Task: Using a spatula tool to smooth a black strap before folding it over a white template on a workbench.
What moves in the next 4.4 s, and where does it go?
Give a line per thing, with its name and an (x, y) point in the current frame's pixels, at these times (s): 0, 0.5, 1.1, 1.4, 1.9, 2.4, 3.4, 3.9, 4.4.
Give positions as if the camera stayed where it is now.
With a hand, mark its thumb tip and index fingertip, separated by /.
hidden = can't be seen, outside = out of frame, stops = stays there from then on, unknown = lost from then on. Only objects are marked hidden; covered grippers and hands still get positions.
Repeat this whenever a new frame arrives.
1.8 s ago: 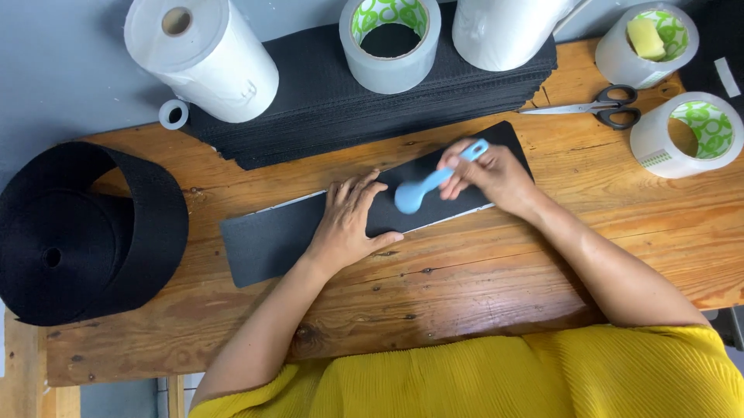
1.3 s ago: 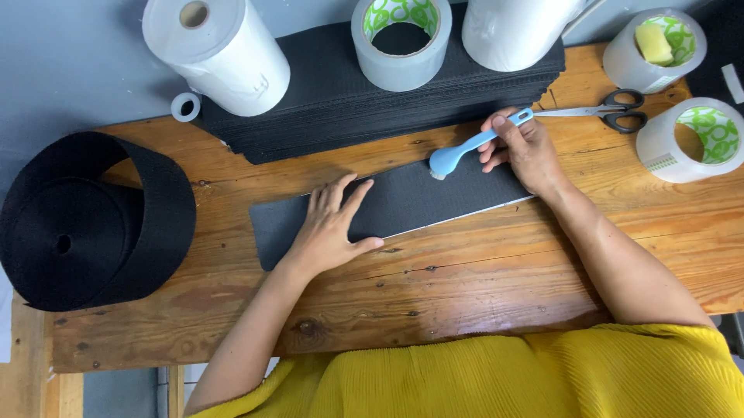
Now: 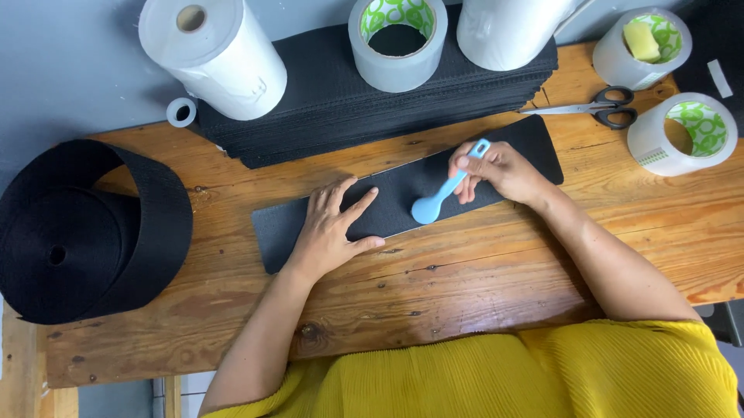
light blue plastic brush tool: (449, 186) (457, 142) (459, 137) (432, 181) (446, 179) (444, 174) (421, 196) (417, 175) (426, 165)
black rectangular strap: (409, 195) (409, 195) (409, 195) (409, 195) (409, 195) (409, 195) (409, 195) (427, 187) (434, 184)
left hand: (382, 242)/(377, 191) (384, 242)/(377, 190) (384, 241)/(377, 191) (385, 241)/(376, 189) (385, 241)/(377, 189) (384, 240)/(378, 190) (386, 241)/(375, 181) (403, 231)/(379, 157) (344, 244)/(331, 184)
right hand: (457, 160)/(449, 173) (477, 125)/(463, 133) (480, 123)/(466, 127) (451, 174)/(442, 179) (471, 170)/(461, 174) (451, 173)/(450, 167) (431, 200)/(430, 191) (424, 176)/(427, 167) (434, 165)/(437, 164)

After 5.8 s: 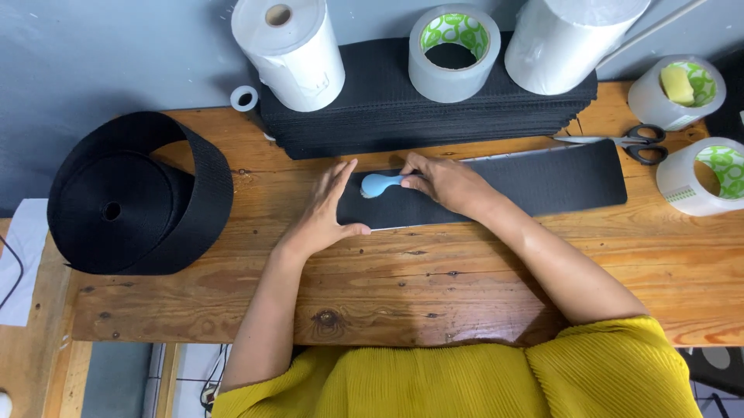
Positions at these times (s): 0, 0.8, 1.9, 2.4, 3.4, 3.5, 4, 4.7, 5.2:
light blue plastic brush tool: (395, 181) (397, 178) (399, 178) (399, 178) (398, 178) (393, 167) (383, 180) (383, 187) (381, 189)
white printed template card: (477, 186) (462, 190) (455, 182) stops
left hand: (373, 234)/(353, 162) (330, 193)/(316, 167) (328, 186)/(323, 170) (326, 189)/(324, 164) (328, 193)/(329, 167) (328, 193)/(328, 166) (328, 192)/(325, 162) (324, 189)/(323, 164) (323, 187)/(325, 166)
right hand: (403, 183)/(406, 179) (406, 181)/(409, 177) (411, 181)/(412, 174) (404, 217)/(405, 175) (407, 203)/(403, 175) (405, 181)/(398, 165) (387, 213)/(382, 171) (400, 221)/(386, 180) (393, 217)/(385, 182)

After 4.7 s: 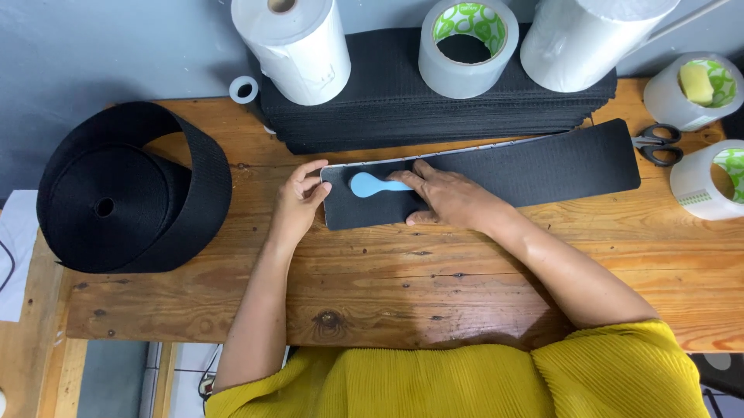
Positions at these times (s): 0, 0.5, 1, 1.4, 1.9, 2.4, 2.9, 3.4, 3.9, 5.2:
light blue plastic brush tool: (387, 185) (386, 187) (393, 168) (406, 168) (418, 193) (425, 181) (423, 185) (425, 206) (461, 161) (493, 189)
black rectangular strap: (481, 179) (479, 183) (479, 187) (464, 197) (449, 193) (443, 192) (441, 191) (433, 201) (394, 202) (387, 202)
white printed template card: (465, 182) (464, 179) (464, 184) (455, 199) (441, 200) (435, 204) (433, 205) (427, 205) (394, 207) (388, 202)
left hand: (326, 185)/(325, 159) (325, 184)/(327, 161) (325, 184)/(327, 163) (314, 185)/(319, 165) (301, 183)/(306, 163) (308, 181)/(300, 147) (347, 196)/(346, 167) (379, 235)/(376, 174) (344, 234)/(345, 177) (340, 236)/(342, 173)
right hand: (405, 221)/(391, 178) (398, 217)/(390, 179) (403, 177)/(400, 164) (417, 175)/(411, 163) (428, 195)/(415, 193) (437, 182)/(429, 179) (437, 185)/(425, 178) (438, 205)/(418, 197) (481, 167)/(466, 155) (508, 179)/(494, 183)

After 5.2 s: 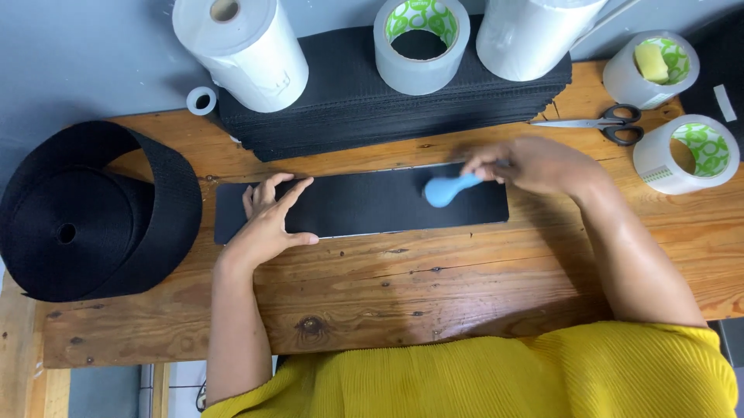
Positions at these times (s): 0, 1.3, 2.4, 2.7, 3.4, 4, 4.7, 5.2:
light blue plastic brush tool: (462, 182) (503, 158) (489, 145) (474, 153) (469, 180) (489, 156) (502, 189) (490, 171)
left hand: (317, 241)/(313, 177) (397, 227)/(368, 164) stops
right hand: (474, 171)/(463, 176) (524, 154)/(516, 153) (506, 144)/(501, 139) (487, 146)/(480, 143) (487, 175)/(477, 174) (513, 153)/(508, 149) (518, 182)/(508, 187) (511, 169)/(499, 166)

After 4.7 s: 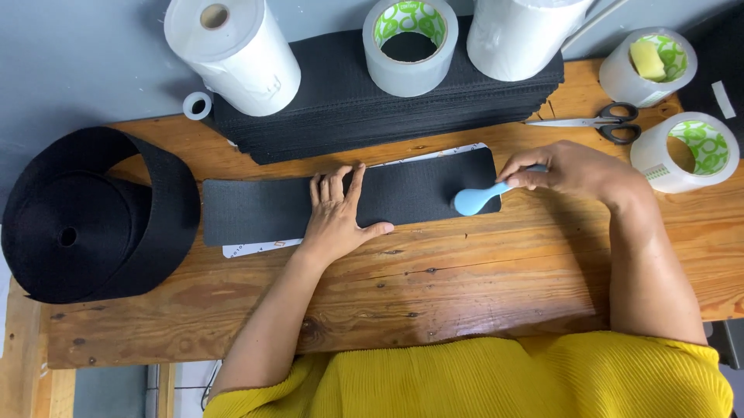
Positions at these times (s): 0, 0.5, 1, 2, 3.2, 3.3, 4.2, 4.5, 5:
light blue plastic brush tool: (496, 189) (484, 172) (492, 151) (561, 132) (566, 143) stops
black rectangular strap: (352, 201) (352, 201) (352, 201) (352, 201) (386, 191) (388, 191) (392, 186) (391, 186) (391, 195)
left hand: (392, 227)/(362, 164) (391, 226)/(361, 163) (392, 227)/(362, 164) (390, 226)/(372, 169) (335, 195)/(319, 150) (310, 189)/(291, 147) (249, 199)/(263, 189) (227, 213)/(255, 182) (222, 196)/(233, 186)
right hand: (511, 182)/(501, 188) (504, 169)/(492, 167) (513, 147)/(509, 147) (548, 123)/(548, 115) (504, 161)/(504, 159) (504, 157)/(506, 156) (515, 154)/(519, 115) (539, 149)/(507, 154) (572, 158)/(539, 144)

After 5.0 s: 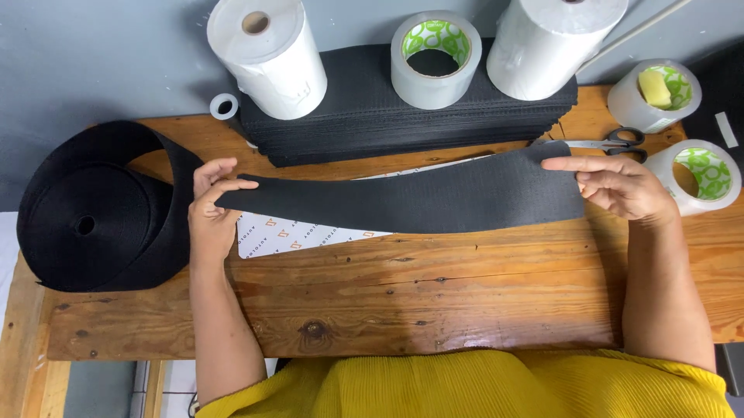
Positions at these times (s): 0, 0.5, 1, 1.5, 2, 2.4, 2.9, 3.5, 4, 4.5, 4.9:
black rectangular strap: (407, 203) (402, 204) (395, 175) (400, 181) (398, 190) (392, 184) (391, 184) (391, 188) (389, 183) stops
left hand: (243, 195)/(255, 185) (245, 185)/(251, 185) (263, 196)/(259, 175) (255, 198)/(249, 175) (255, 200)/(249, 194) (251, 197)/(242, 191) (247, 193)/(247, 181) (252, 194)/(247, 181) (251, 193)/(249, 178) (250, 185)/(241, 172) (256, 192)/(259, 181)
right hand: (583, 178)/(551, 162) (557, 183)/(539, 178) (539, 175)/(554, 187) (548, 173)/(568, 182) (535, 179)/(529, 172) (534, 175)/(528, 150) (536, 168)/(526, 152) (524, 192)/(518, 156) (524, 169)/(533, 165) (526, 160)/(522, 164) (526, 166)/(516, 163)

